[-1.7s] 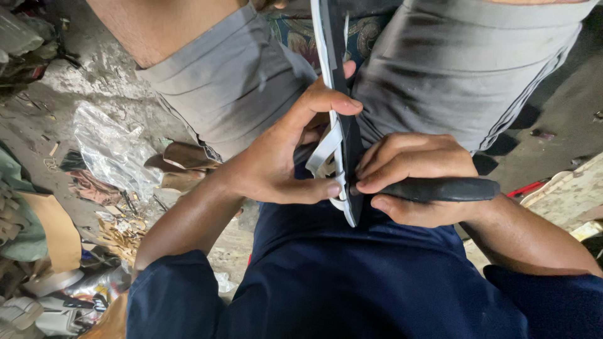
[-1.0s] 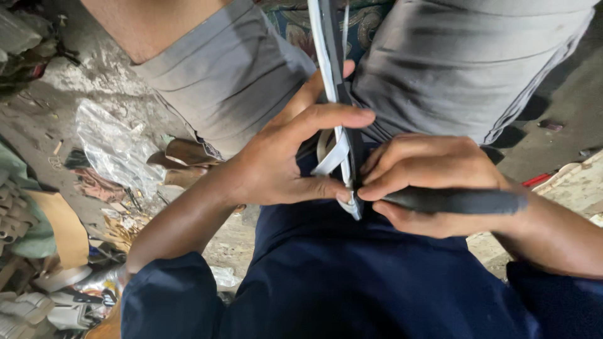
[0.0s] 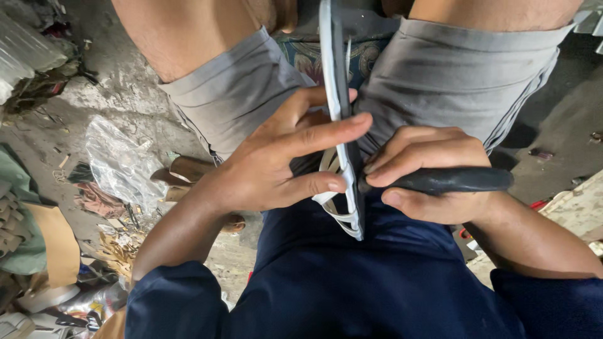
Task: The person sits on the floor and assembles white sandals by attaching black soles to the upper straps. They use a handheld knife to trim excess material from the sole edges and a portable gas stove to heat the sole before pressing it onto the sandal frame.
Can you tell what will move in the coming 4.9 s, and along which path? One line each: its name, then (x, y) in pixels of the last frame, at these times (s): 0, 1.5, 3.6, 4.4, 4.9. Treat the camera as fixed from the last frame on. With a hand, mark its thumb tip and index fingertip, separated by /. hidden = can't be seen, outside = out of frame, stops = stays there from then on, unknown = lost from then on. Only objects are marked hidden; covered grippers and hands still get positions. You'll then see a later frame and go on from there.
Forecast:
white strappy sandal: (341, 122) (382, 73) hidden hidden outside
black-handled hammer: (438, 180) hidden hidden (372, 142) (372, 142)
left hand: (342, 195)/(359, 129) (396, 139)/(504, 146) (398, 71)/(401, 10) outside outside
right hand: (380, 194)/(376, 178) (456, 179)/(460, 119) unknown

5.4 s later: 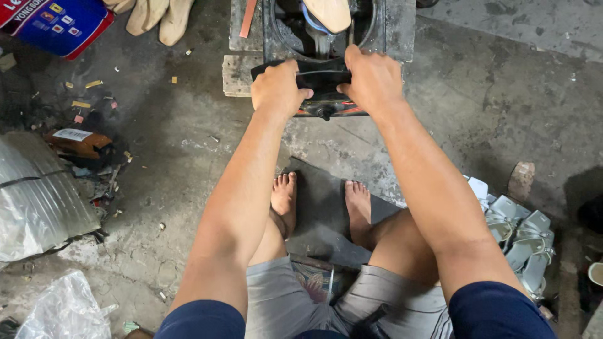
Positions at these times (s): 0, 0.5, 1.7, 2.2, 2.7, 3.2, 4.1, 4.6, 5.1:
black rubber sole: (318, 77) (325, 80) (346, 63) (300, 28) (347, 155) (386, 262) (389, 281) stops
white strappy sandal: hidden hidden hidden hidden hidden hidden hidden (580, 239) (396, 161)
left hand: (309, 99)/(295, 76) (298, 109)/(268, 44) (323, 97)/(316, 72) (290, 48)/(273, 35) (301, 74)/(281, 41) (367, 253)/(366, 250) (290, 250)/(274, 233) (338, 146)/(305, 105) (394, 176)/(403, 147)
right hand: (341, 91)/(355, 68) (366, 53)/(367, 57) (380, 83)/(387, 28) (379, 77)/(394, 29) (559, 125)/outside outside (588, 199)/(580, 198) (579, 273)/(575, 259) (411, 226)/(425, 203)

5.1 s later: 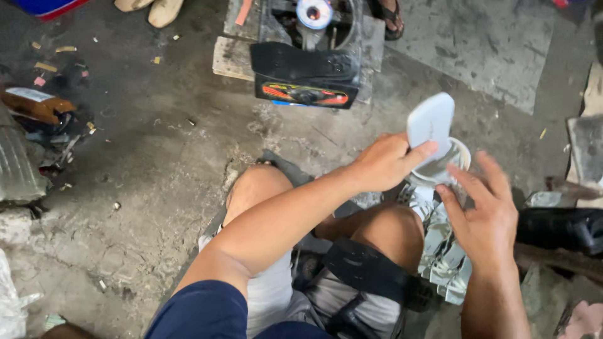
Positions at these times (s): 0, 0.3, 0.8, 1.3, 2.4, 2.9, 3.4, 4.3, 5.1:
black rubber sole: (377, 273) (377, 273) (377, 273) (377, 273) (377, 273) (377, 273) (384, 224) (383, 307) (376, 294)
white strappy sandal: (433, 139) (381, 104) hidden hidden (398, 150) (393, 174) (369, 206) (389, 242) (378, 257)
left hand: (434, 148)/(436, 132) (383, 95)/(385, 105) (382, 152)/(365, 124) (375, 158)/(364, 129) (404, 115)/(392, 86) (385, 148)/(363, 114) (369, 189)/(350, 151) (369, 229)/(391, 203) (378, 246)/(401, 218)
right hand: (442, 190)/(460, 169) (405, 152)/(413, 131) unknown

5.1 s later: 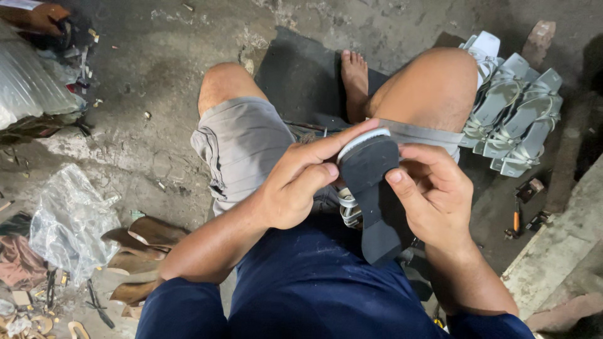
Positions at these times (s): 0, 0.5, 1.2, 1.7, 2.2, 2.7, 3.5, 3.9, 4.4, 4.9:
black rubber sole: (377, 196) (369, 202) (404, 158) (395, 171) (387, 177) (385, 179) (349, 136) (368, 136) (364, 132) (367, 139)
white strappy sandal: (351, 174) (342, 178) (401, 132) (383, 144) (383, 152) (396, 149) (345, 152) (374, 148) (371, 145) (377, 149)
left hand: (336, 169)/(368, 123) (359, 168)/(363, 129) (326, 184)/(322, 139) (375, 188)/(369, 187) (376, 187)/(363, 123) (385, 164)/(388, 140) (337, 109)/(335, 85) (361, 140)/(352, 115) (402, 162)/(406, 153) (407, 164)/(411, 155)
right hand: (392, 174)/(400, 152) (379, 180)/(401, 147) (464, 147)/(474, 132) (420, 135)/(430, 120) (425, 151)/(431, 148) (411, 158)/(424, 150) (415, 194)/(439, 142) (409, 166)/(420, 154) (404, 165)/(418, 157) (415, 170)/(423, 157)

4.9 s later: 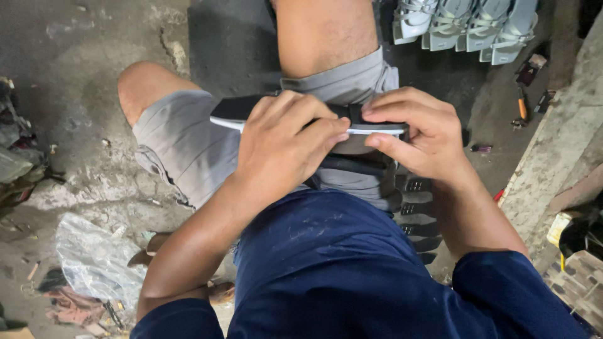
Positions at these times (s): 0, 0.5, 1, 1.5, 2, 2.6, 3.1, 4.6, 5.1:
black rubber sole: (311, 111) (313, 115) (313, 124) (327, 143) (399, 198) (351, 146) (327, 129) (329, 128) (332, 126)
white strappy sandal: (311, 128) (312, 130) (313, 136) (326, 151) (395, 232) (359, 171) (337, 154) (336, 150) (333, 155)
left hand: (347, 136)/(345, 127) (343, 140)/(341, 129) (337, 144)/(336, 133) (338, 165)/(336, 143) (381, 271)/(365, 238) (330, 248)/(303, 218) (326, 217)/(296, 181) (316, 189)/(291, 176) (299, 194)/(294, 173)
right hand: (365, 135)/(370, 118) (381, 134)/(384, 122) (400, 141)/(391, 127) (410, 153)/(397, 140) (416, 270)/(416, 230) (358, 242)/(342, 203) (323, 189)/(318, 158) (320, 169)/(318, 154) (328, 175)/(334, 166)

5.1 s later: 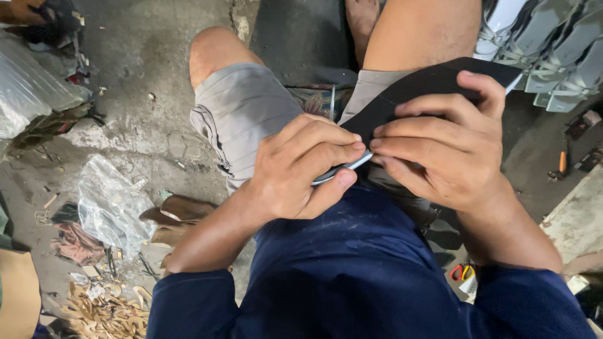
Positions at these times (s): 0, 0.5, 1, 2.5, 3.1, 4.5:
black rubber sole: (396, 108) hidden hidden (341, 154) (336, 154) (338, 163)
white strappy sandal: (391, 137) (375, 66) (339, 101) (326, 151) (322, 150) (324, 161)
left hand: (351, 169)/(350, 148) (344, 148)/(332, 123) (335, 113)/(337, 102) (337, 191)/(322, 75) (330, 194)/(324, 85) (331, 189)/(327, 81)
right hand: (379, 158)/(388, 149) (384, 116)/(385, 80) (357, 117)/(350, 102) (374, 196)/(369, 181) (367, 195)/(364, 179) (370, 188)/(365, 173)

